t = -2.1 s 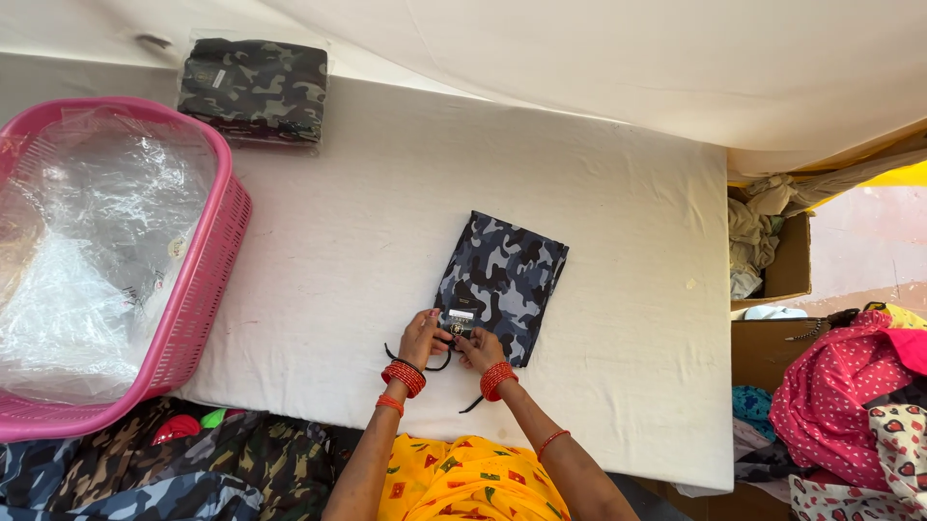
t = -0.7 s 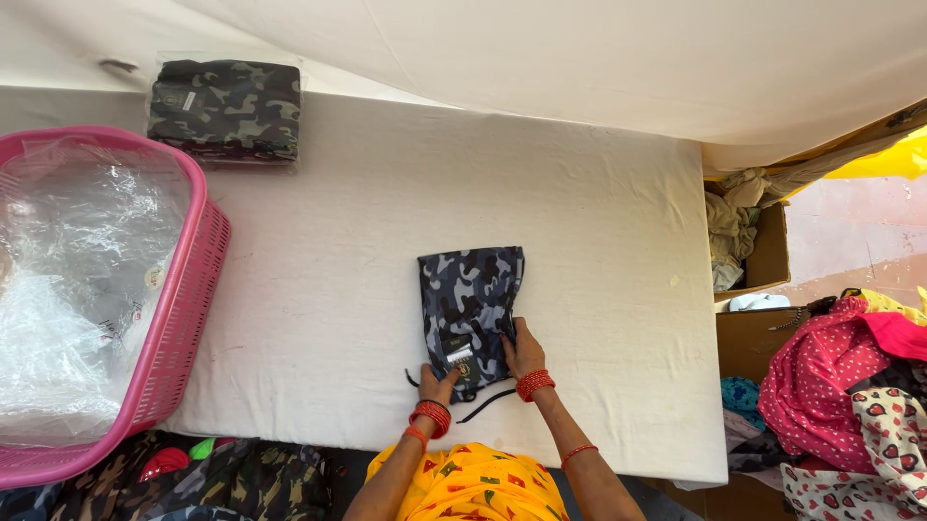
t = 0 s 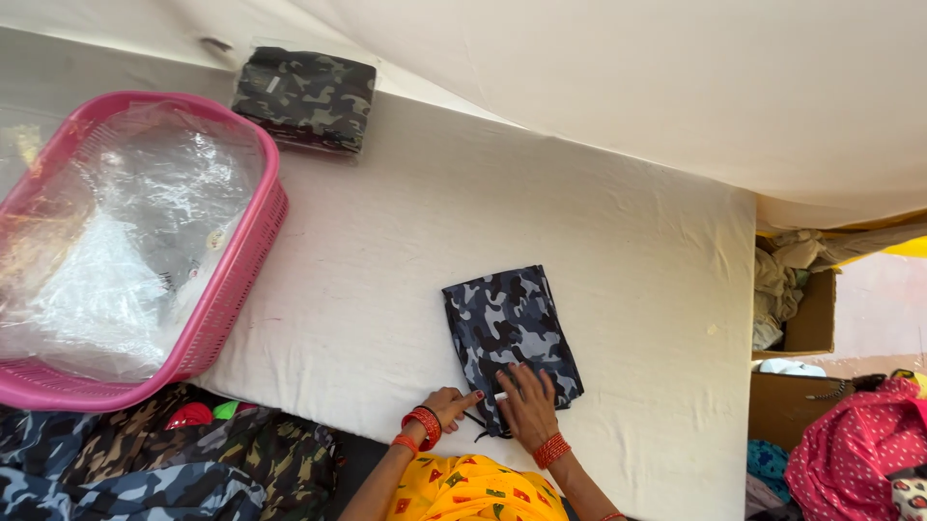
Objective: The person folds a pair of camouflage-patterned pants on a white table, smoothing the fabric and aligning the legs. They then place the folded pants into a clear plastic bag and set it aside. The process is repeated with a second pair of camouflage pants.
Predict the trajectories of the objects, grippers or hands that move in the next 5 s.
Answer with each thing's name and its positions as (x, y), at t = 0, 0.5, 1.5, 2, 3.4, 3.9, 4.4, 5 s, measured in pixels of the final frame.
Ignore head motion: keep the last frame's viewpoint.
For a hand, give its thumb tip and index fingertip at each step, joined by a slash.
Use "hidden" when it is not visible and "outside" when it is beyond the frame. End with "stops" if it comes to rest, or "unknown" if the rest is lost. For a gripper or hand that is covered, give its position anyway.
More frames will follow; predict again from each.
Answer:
folded blue camouflage pants: (510, 342) (507, 335) (492, 335) (497, 335) (517, 340) (517, 340) (517, 340) (508, 335)
clear plastic bag: hidden hidden hidden hidden (400, 323) (379, 240) (354, 329) (359, 321)
left hand: (479, 394)/(460, 404) (196, 275)/(180, 264) (224, 286)/(216, 276) (216, 288)/(198, 265) (372, 350)/(380, 341) (420, 357)/(404, 336) (436, 400)/(422, 373) (449, 390)/(428, 348)
right hand: (504, 401)/(502, 373) (483, 412)/(484, 378) (494, 392)/(501, 371) (496, 403)/(502, 386) (483, 366)/(480, 354) (450, 315)/(441, 307) (446, 377)/(435, 372) (537, 363)/(553, 340)

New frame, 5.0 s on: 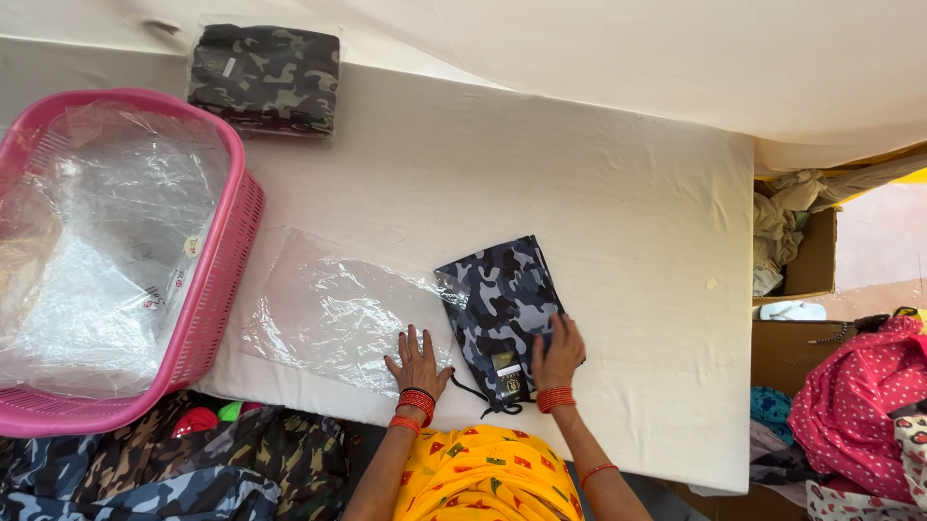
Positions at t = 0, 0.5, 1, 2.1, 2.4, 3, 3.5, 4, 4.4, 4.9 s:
folded blue camouflage pants: (504, 314) (506, 315) (496, 313) (502, 305) (501, 303) (510, 305) (566, 333) (516, 376) (519, 387) (498, 339)
clear plastic bag: (352, 311) (356, 314) (350, 315) (367, 351) (354, 345) (357, 347) (378, 345) (392, 334) (423, 305) (485, 333)
left hand: (450, 371)/(425, 332) (433, 368)/(456, 336) (434, 369)/(454, 350) (460, 368)/(467, 358) (440, 371)/(442, 347) (444, 370)/(425, 348) (437, 362)/(445, 345) (453, 342)/(453, 333) (493, 349)/(500, 333) (544, 390)/(560, 367)
right hand: (537, 338)/(551, 314) (542, 339)/(565, 323) (487, 369)/(526, 322) (495, 373)/(516, 319) (501, 364)/(532, 302) (533, 353)/(558, 304) (595, 383)/(601, 336) (564, 420)/(550, 378) (566, 422)/(547, 384) (542, 384)/(536, 351)

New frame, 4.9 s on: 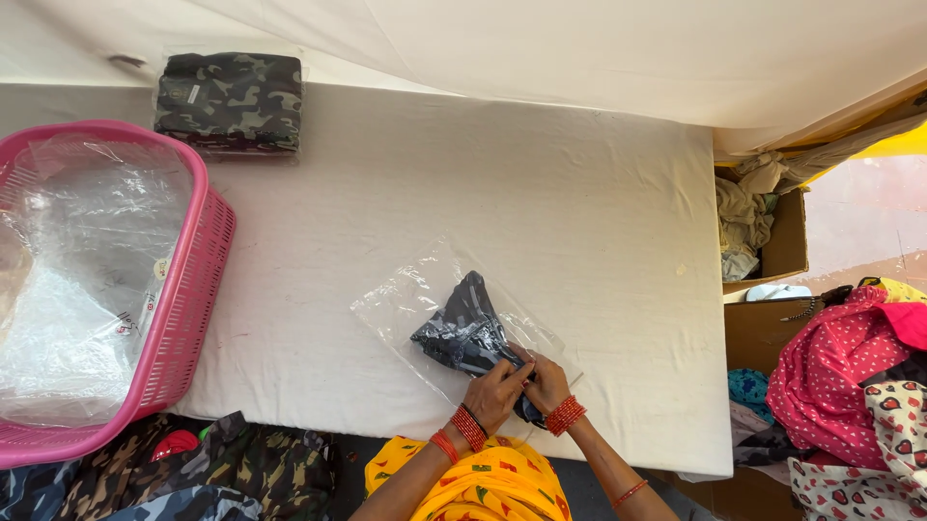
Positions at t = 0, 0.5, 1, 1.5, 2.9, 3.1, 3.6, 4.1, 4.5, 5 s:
folded blue camouflage pants: (471, 336) (425, 314) (440, 321) (438, 323) stops
left hand: (518, 382)/(531, 358) (515, 391)/(523, 364) (510, 404)/(525, 373) (508, 423)/(514, 383) (505, 438)/(513, 408) (505, 435)/(509, 415) (502, 433)/(505, 415) (500, 420)/(501, 411) (498, 418)/(501, 411) (502, 429)/(503, 412)
right hand: (520, 378)/(512, 346) (462, 354)/(461, 304) (464, 400)/(448, 377) (485, 401)/(469, 357) (499, 382)/(501, 366) (492, 377)/(495, 363) (477, 351)/(458, 343) (508, 367)/(506, 338) (504, 350)/(493, 335) (477, 331)/(452, 305)

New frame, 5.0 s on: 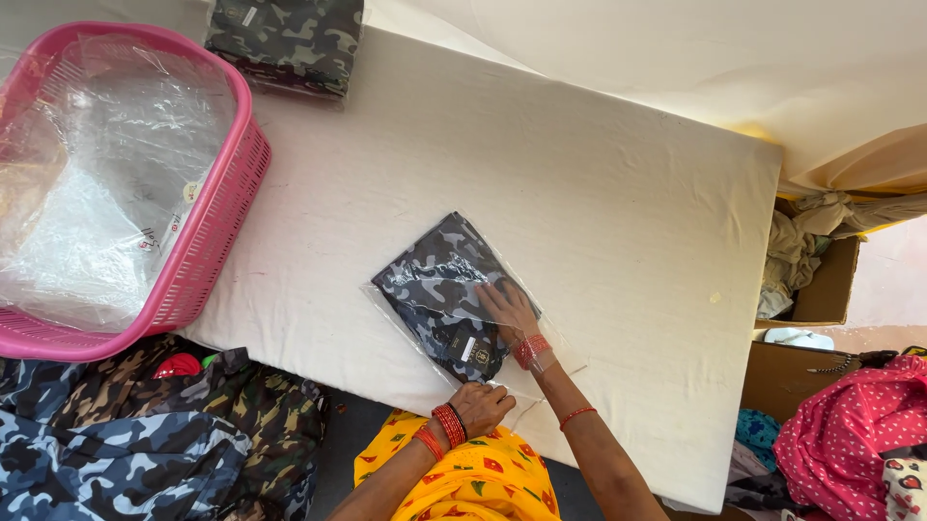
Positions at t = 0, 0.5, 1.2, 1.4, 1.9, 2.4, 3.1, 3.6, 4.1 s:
folded blue camouflage pants: (453, 297) (443, 296) (453, 301) (450, 298) (499, 300) (499, 294) (477, 320) (480, 321) (463, 320)
clear plastic bag: (466, 311) (460, 311) (469, 318) (467, 314) (499, 320) (498, 308) (474, 324) (475, 320) (460, 320)
left hand: (502, 418)/(506, 402) (499, 428)/(505, 411) (459, 396)/(454, 409) (464, 401)/(461, 393) (445, 378)/(444, 364) (434, 373)/(430, 346) (388, 341)/(372, 329) (427, 343)/(413, 312) (428, 331)/(400, 305)
right hand: (496, 317)/(477, 286) (490, 327)/(488, 295) (569, 328)/(580, 311) (544, 327)/(549, 319) (559, 383)/(565, 378) (565, 376)/(571, 349) (492, 432)/(488, 426) (437, 407)/(438, 401) (518, 328)/(532, 298)

